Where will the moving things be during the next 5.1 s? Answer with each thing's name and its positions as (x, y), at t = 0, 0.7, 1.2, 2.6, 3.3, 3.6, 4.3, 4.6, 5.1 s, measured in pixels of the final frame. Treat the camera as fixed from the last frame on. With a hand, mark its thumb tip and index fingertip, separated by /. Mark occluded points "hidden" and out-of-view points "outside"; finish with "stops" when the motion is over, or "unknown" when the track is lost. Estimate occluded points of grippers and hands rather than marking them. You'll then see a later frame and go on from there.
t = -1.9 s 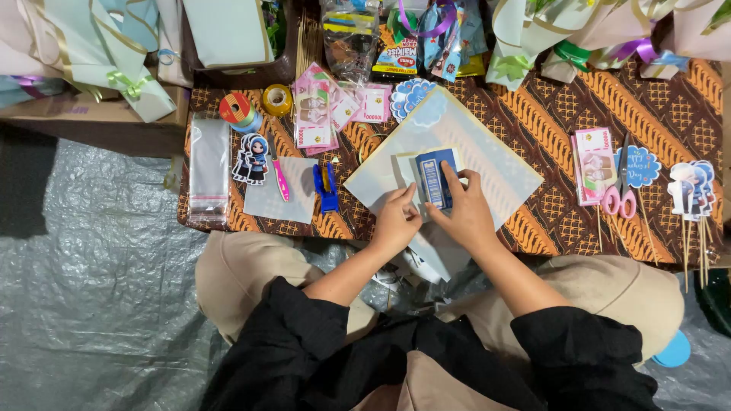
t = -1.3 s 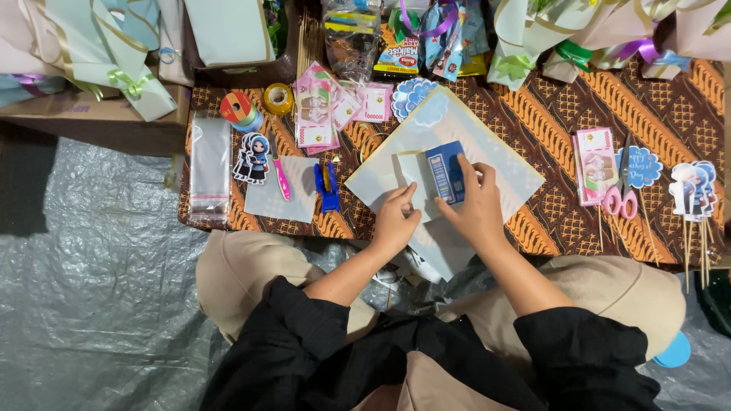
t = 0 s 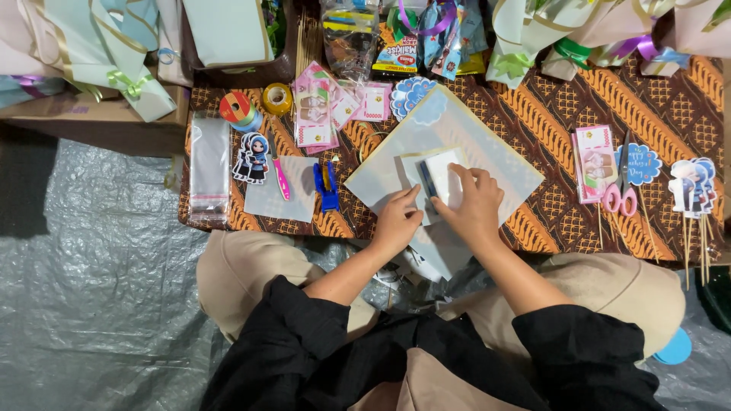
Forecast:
white foam block with blue cardboard backing: (441, 179) (440, 180) (440, 187) (437, 187) (445, 178) (441, 182) (433, 198) (432, 198) (426, 200)
folded pale blue wrapping paper: (411, 177) (414, 178) (419, 177) (424, 175) (430, 173) (426, 181) (417, 203) (417, 205) (415, 210)
left hand: (420, 211)/(418, 184) (422, 211)/(422, 183) (423, 213)/(419, 179) (420, 212)/(419, 181) (422, 218)/(425, 178) (431, 206)/(419, 176) (442, 227)/(434, 189) (443, 235)/(435, 201) (443, 233)/(431, 200)
right hand: (435, 202)/(453, 167) (449, 187)/(455, 168) (449, 185)/(456, 176) (441, 186)/(456, 176) (435, 207)/(455, 170) (442, 210)/(457, 173) (436, 240)/(433, 182) (437, 250)/(433, 185) (433, 258)/(432, 188)

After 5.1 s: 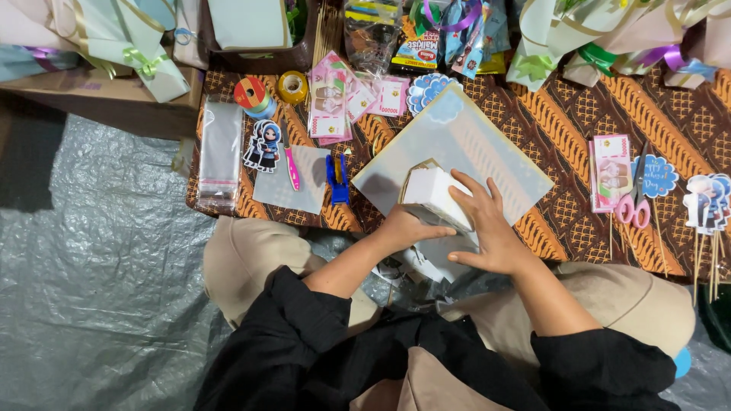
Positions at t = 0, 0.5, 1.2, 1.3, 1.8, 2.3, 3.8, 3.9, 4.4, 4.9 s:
white foam block with blue cardboard backing: (439, 199) (438, 199) (440, 205) (441, 205) (445, 204) (447, 208) (457, 200) (460, 201) (459, 207) (471, 189)
folded pale blue wrapping paper: (427, 209) (428, 212) (429, 220) (429, 221) (431, 220) (434, 220) (465, 222) (461, 221) (450, 224) (463, 206)
left hand: (453, 233)/(442, 200) (457, 239)/(439, 193) (460, 238)/(442, 189) (459, 240)/(442, 184) (449, 238)/(438, 170) (437, 233)/(446, 170) (439, 228)/(429, 161) (442, 227)/(436, 169) (444, 226)/(449, 183) (445, 234)/(426, 151)
right hand: (443, 258)/(446, 187) (447, 257)/(447, 192) (446, 233)/(452, 201) (447, 234)/(454, 203) (454, 234)/(458, 200) (453, 233)/(448, 203) (528, 252)/(555, 174) (481, 260)/(510, 188) (464, 232)/(472, 203) (477, 226)/(496, 191)

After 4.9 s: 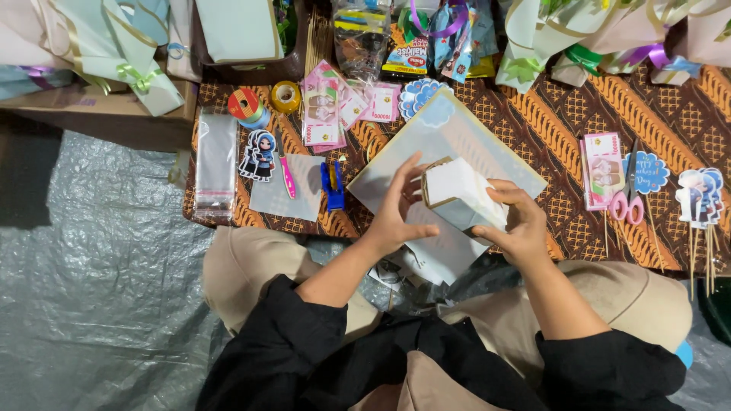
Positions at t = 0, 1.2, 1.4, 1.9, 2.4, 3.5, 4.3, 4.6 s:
white foam block with blue cardboard backing: (464, 192) (432, 192) (433, 195) (432, 191) (435, 202) (448, 248) (456, 211) (457, 215)
folded pale blue wrapping paper: (457, 209) (434, 210) (436, 211) (435, 209) (435, 218) (445, 227) (444, 223) (445, 231)
left hand: (439, 238)/(418, 156) (446, 217)/(411, 174) (449, 219)/(416, 177) (446, 218)/(414, 176) (452, 229)/(430, 183) (443, 270)/(451, 224) (454, 238)/(441, 182) (445, 247)/(445, 175)
right hand: (471, 229)/(489, 194) (451, 225)/(457, 201) (454, 225)/(457, 203) (453, 228)/(455, 195) (445, 235)/(456, 200) (468, 266)/(468, 259) (464, 239)/(478, 201) (464, 238)/(470, 201)

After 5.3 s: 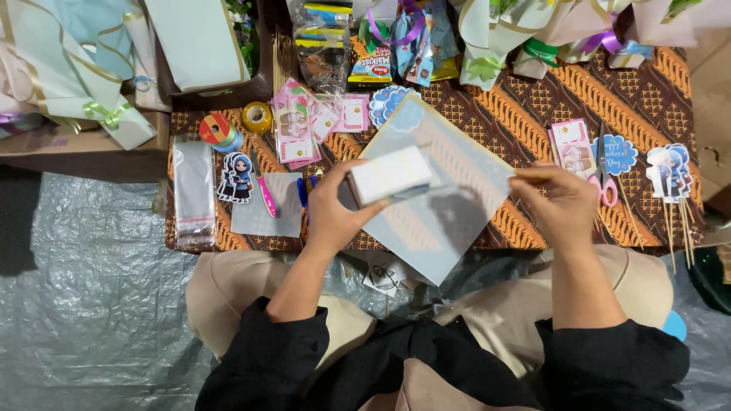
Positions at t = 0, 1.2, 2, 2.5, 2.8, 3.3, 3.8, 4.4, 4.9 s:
white foam block with blue cardboard backing: (391, 176) (169, 139) (124, 145) (137, 130) (131, 129) (166, 129) (230, 138) (403, 175) (421, 184)
folded pale blue wrapping paper: (409, 187) (198, 126) (155, 130) (167, 112) (161, 111) (193, 113) (259, 130) (427, 184) (444, 194)
translucent gold-edged wrapping sheet: (432, 186) (415, 189) (346, 87) outside (189, 16) (204, 53) stops
blue tape dispenser: (306, 194) (306, 194) (306, 194) (306, 194) (306, 194) (307, 210) (396, 201) (427, 205) (428, 215)
left hand: (384, 203)/(364, 162) (182, 171)/(152, 156) (148, 185)/(131, 171) (147, 167)/(134, 150) (138, 165)/(146, 141) (170, 166)/(166, 145) (235, 168)/(216, 148) (391, 200)/(389, 171) (409, 209)/(404, 182)
right hand: (507, 183)/(517, 174) (456, 195)/(494, 154) (400, 76)/(402, 63) (255, 23)/(275, 20) (226, 45)/(268, 39) (255, 214)/(273, 178) (383, 219)/(375, 194) (448, 218)/(448, 210) (439, 217)/(440, 208)

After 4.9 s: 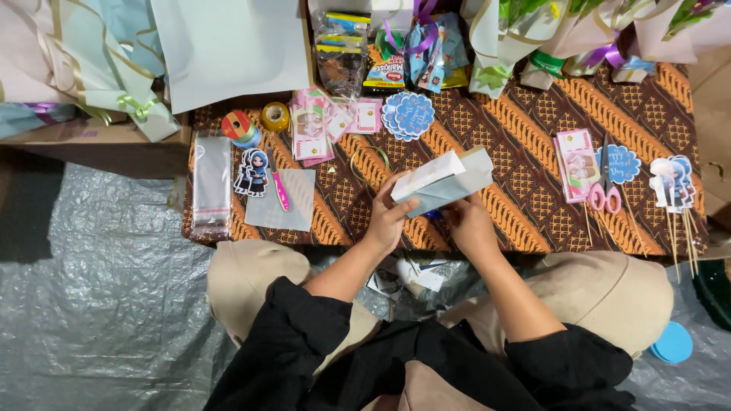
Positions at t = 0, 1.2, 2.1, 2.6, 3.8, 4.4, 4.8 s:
white foam block with blue cardboard backing: (428, 177) (430, 175) (436, 179) (428, 173) (439, 184) (440, 192) (442, 200)
folded pale blue wrapping paper: (450, 186) (450, 185) (456, 189) (451, 185) (457, 201) (455, 213) (456, 223)
blue tape dispenser: (434, 212) (442, 216) (437, 221) (433, 225) (408, 231) hidden hidden
left hand: (416, 199)/(412, 175) (422, 199)/(412, 172) (428, 205)/(417, 174) (413, 195)/(415, 168) (422, 200)/(427, 178) (417, 205)/(426, 184) (415, 210)/(428, 188)
right hand: (444, 212)/(446, 204) (444, 214)/(449, 209) (436, 213)/(446, 216) (456, 209)/(453, 198) (436, 224)/(445, 214) (431, 222)/(432, 202) (453, 237)/(451, 221)

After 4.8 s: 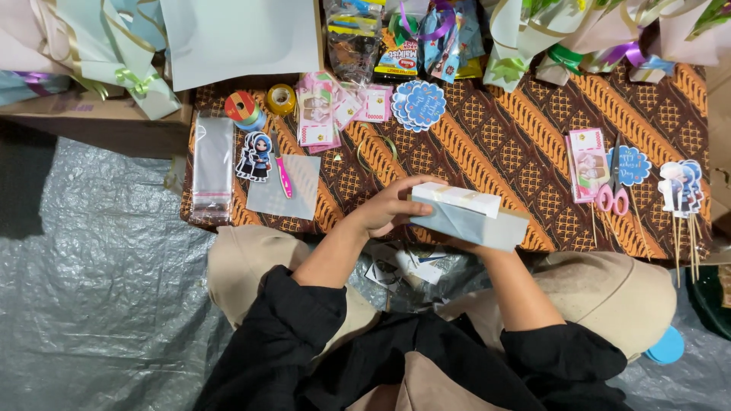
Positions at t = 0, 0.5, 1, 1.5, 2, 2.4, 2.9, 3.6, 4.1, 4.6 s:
white foam block with blue cardboard backing: (456, 200) (454, 201) (444, 174) (415, 143) (466, 190) (463, 196) (455, 198) (452, 199) (457, 202) (458, 203)
folded pale blue wrapping paper: (469, 224) (467, 225) (463, 195) (448, 133) (461, 172) (462, 191) (454, 193) (451, 194) (457, 197) (457, 198)
blue tape dispenser: hidden hidden (424, 221) (453, 211) (481, 234) (467, 244) (461, 247) (459, 249) (464, 252) (468, 252)
left hand: (428, 209)/(441, 185) (425, 209)/(439, 184) (424, 196)/(430, 163) (412, 175)/(385, 134) (445, 212)/(458, 211) (449, 238)/(460, 229) (443, 240)/(455, 230) (441, 242)/(453, 231) (447, 234)/(455, 234) (452, 234)/(458, 233)
right hand: (457, 235)/(456, 219) (436, 219)/(433, 202) (437, 211)/(438, 205) (455, 205)/(456, 204) (493, 205)/(488, 211) (471, 214)/(469, 217) (460, 212)/(459, 214) (452, 209)/(456, 220) (456, 210)/(464, 231) (460, 210)/(462, 223)

